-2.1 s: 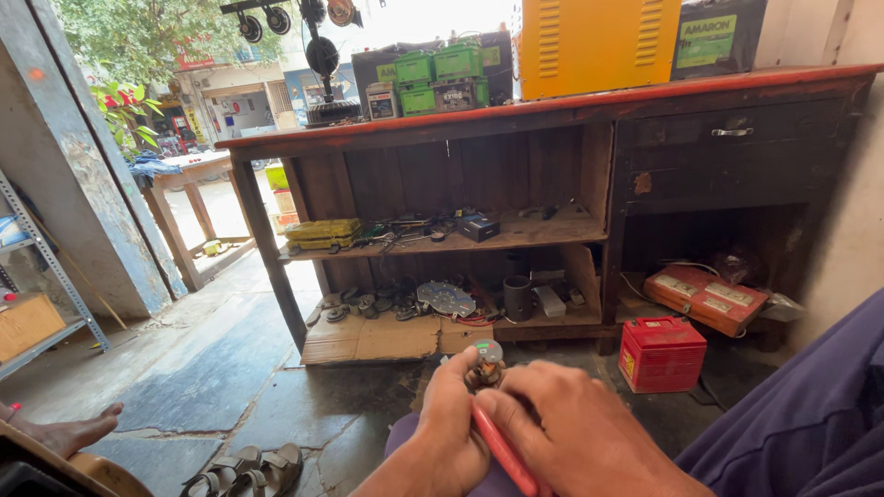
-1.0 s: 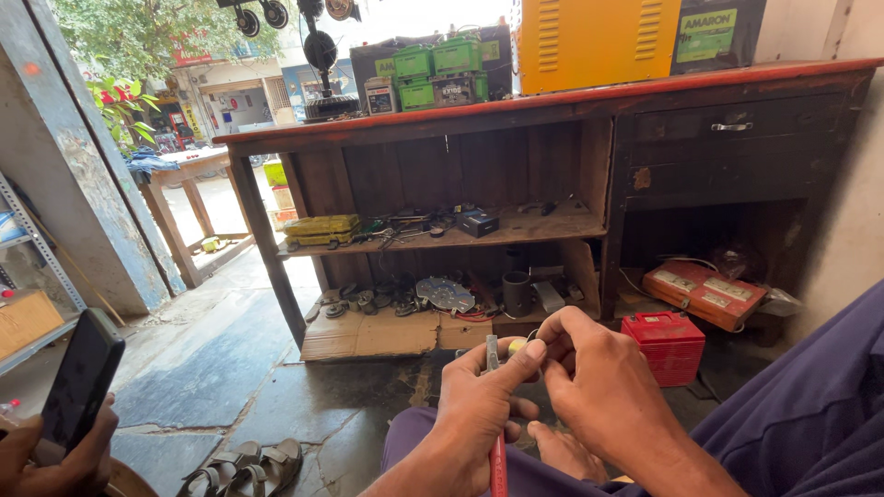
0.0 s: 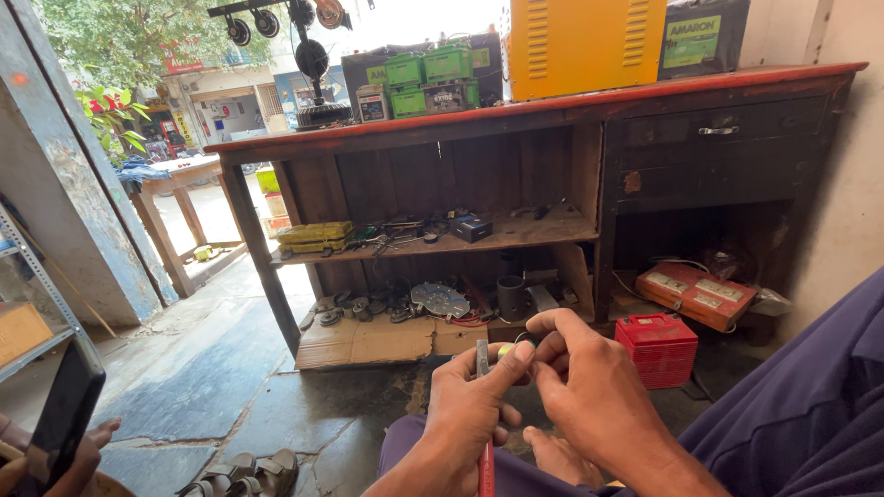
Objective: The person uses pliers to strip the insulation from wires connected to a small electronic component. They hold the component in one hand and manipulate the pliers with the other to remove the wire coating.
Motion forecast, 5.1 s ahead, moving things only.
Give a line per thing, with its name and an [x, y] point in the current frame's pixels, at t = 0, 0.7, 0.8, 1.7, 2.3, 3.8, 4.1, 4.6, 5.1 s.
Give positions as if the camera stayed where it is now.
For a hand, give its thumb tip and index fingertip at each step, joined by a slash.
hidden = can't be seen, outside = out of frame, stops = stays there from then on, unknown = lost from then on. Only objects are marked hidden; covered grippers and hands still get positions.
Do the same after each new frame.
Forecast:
red-handled pliers: [486, 439] [493, 427] [495, 427] [499, 427] [493, 423] [481, 378] [479, 379] [483, 371] [489, 370]
small round electronic component with wires: [515, 349] [525, 345] [526, 345] [525, 338] [521, 336] [437, 300] [443, 305] stops
left hand: [525, 346]/[523, 360] [529, 340]/[529, 357] [528, 341]/[527, 358] [536, 343]/[520, 326] [525, 337]/[527, 340] [418, 293]/[444, 297] [414, 283]/[450, 298] [418, 290]/[448, 294] [424, 295]/[449, 289]
right hand: [529, 360]/[533, 324] [535, 362]/[543, 299] [532, 362]/[542, 303] [544, 344]/[568, 306] [533, 351]/[544, 304] [483, 392]/[460, 391] [486, 381]/[461, 395] [494, 372]/[470, 387] [495, 369]/[470, 384]

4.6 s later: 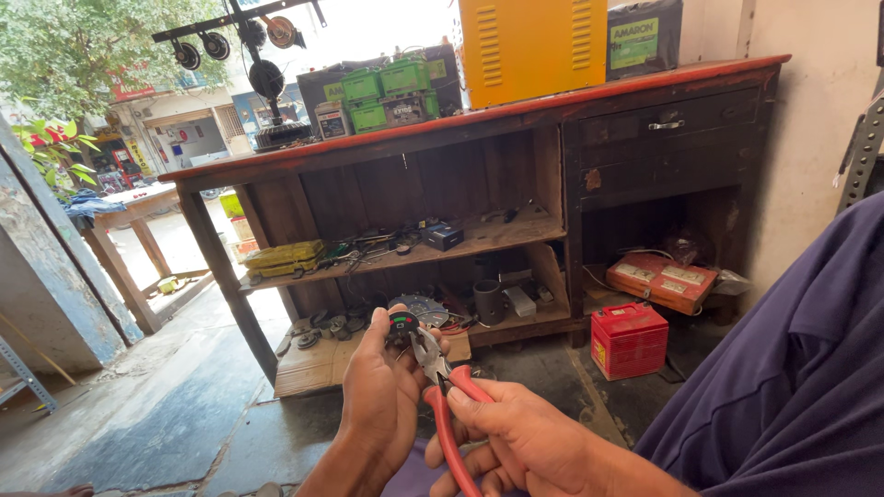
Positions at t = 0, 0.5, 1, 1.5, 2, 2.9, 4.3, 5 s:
left hand: [375, 313]/[407, 313] [381, 317]/[408, 308] [380, 318]/[409, 304] [376, 318]/[405, 303] [385, 319]/[406, 303] [392, 321]/[406, 311] [390, 324]/[410, 305] [377, 314]/[400, 300]
right hand: [456, 388]/[435, 405] [456, 385]/[435, 402] [459, 387]/[434, 403] [451, 390]/[437, 408] [458, 387]/[437, 406] [476, 413]/[483, 400] [456, 406]/[466, 437] [455, 389]/[434, 412]

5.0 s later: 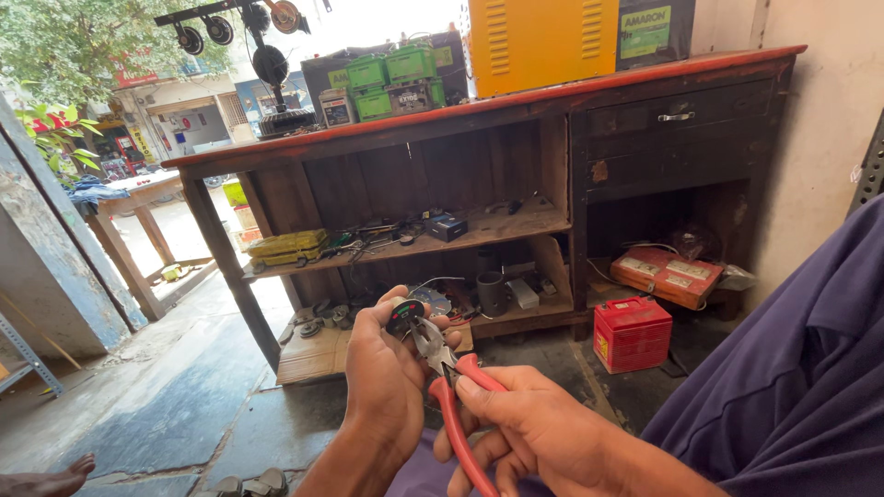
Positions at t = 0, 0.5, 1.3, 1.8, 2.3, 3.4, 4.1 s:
small round electronic component with wires: [405, 316] [406, 318] [400, 322] [412, 328] [419, 333] [407, 333] [411, 335]
left hand: [384, 302]/[408, 288] [385, 299]/[410, 293] [383, 311]/[399, 293] [395, 314]/[412, 295] [403, 320]/[420, 303] [391, 319]/[409, 306] [396, 322]/[415, 303]
right hand: [463, 378]/[441, 401] [464, 378]/[442, 403] [462, 377]/[439, 403] [469, 376]/[451, 409] [464, 389]/[457, 423] [464, 396]/[455, 416] [466, 383]/[445, 408]

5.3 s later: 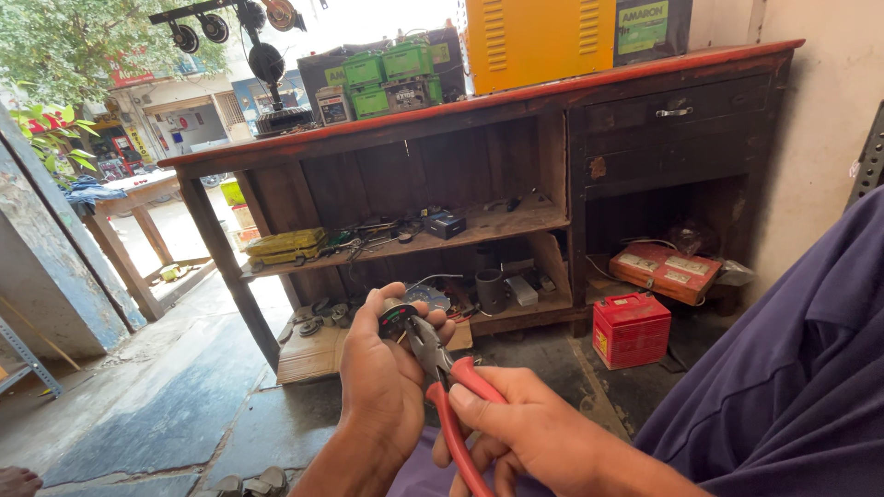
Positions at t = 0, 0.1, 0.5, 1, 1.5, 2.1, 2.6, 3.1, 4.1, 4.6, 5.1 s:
red-handled pliers: [450, 384] [451, 381] [453, 383] [463, 381] [451, 385] [450, 389] [451, 399] [458, 396] [447, 399] [453, 398] [454, 401]
small round electronic component with wires: [396, 319] [398, 319] [403, 322] [405, 319] [400, 325] [398, 329] [402, 341] [406, 341] [399, 343] [399, 342] [405, 346]
left hand: [372, 295]/[400, 288] [378, 297]/[402, 288] [380, 299]/[405, 284] [380, 303]/[403, 288] [383, 297]/[403, 294] [386, 305]/[416, 298] [393, 312]/[409, 322] [398, 315]/[413, 325] [392, 317]/[407, 326] [391, 318]/[408, 327] [395, 321]/[413, 333]
right hand: [457, 386]/[439, 407] [460, 379]/[438, 402] [463, 379]/[447, 408] [472, 412]/[483, 397] [460, 380]/[438, 407] [461, 382]/[433, 413] [457, 395]/[437, 423] [464, 395]/[454, 423] [453, 396]/[440, 421] [458, 401]/[445, 422] [454, 407]/[443, 426]

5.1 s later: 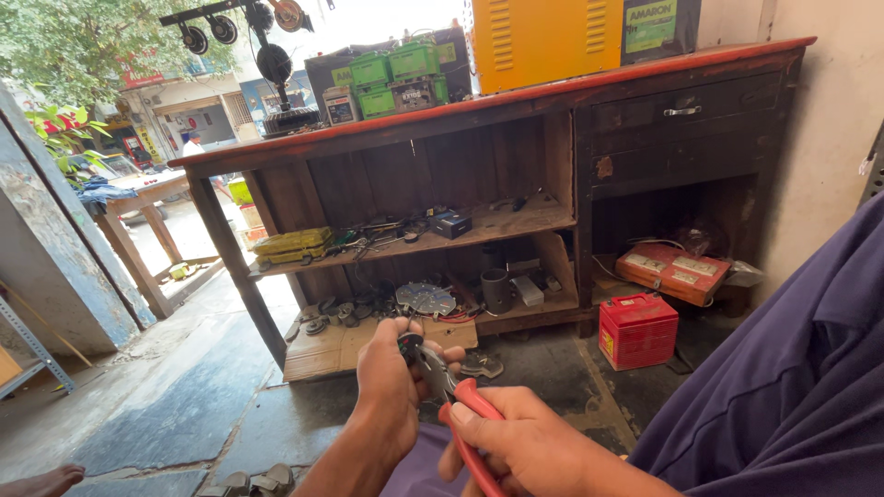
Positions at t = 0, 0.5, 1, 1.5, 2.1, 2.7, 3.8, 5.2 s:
left hand: [401, 322]/[419, 333] [404, 331]/[420, 343] [403, 327]/[422, 337] [408, 334]/[423, 346] [412, 330]/[424, 346] [414, 325]/[428, 349] [396, 315]/[416, 335] [404, 317]/[428, 331]
right hand: [460, 407]/[449, 426] [463, 403]/[439, 430] [460, 402]/[446, 425] [463, 401]/[440, 427] [465, 398]/[440, 429] [462, 407]/[432, 429] [468, 390]/[447, 416] [467, 402]/[453, 423]

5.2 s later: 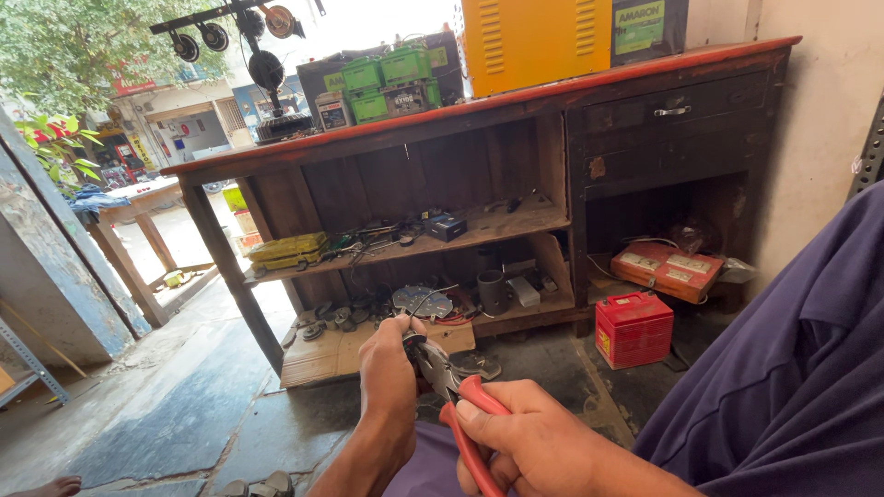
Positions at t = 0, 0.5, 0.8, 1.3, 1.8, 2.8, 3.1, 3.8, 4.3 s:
right hand: [462, 405]/[449, 425] [462, 421]/[472, 416] [475, 434]/[492, 383] [451, 413]/[444, 434] [460, 407]/[447, 430] [450, 411]/[437, 430] [455, 412]/[442, 428] [452, 412]/[434, 428] [458, 406]/[435, 423]

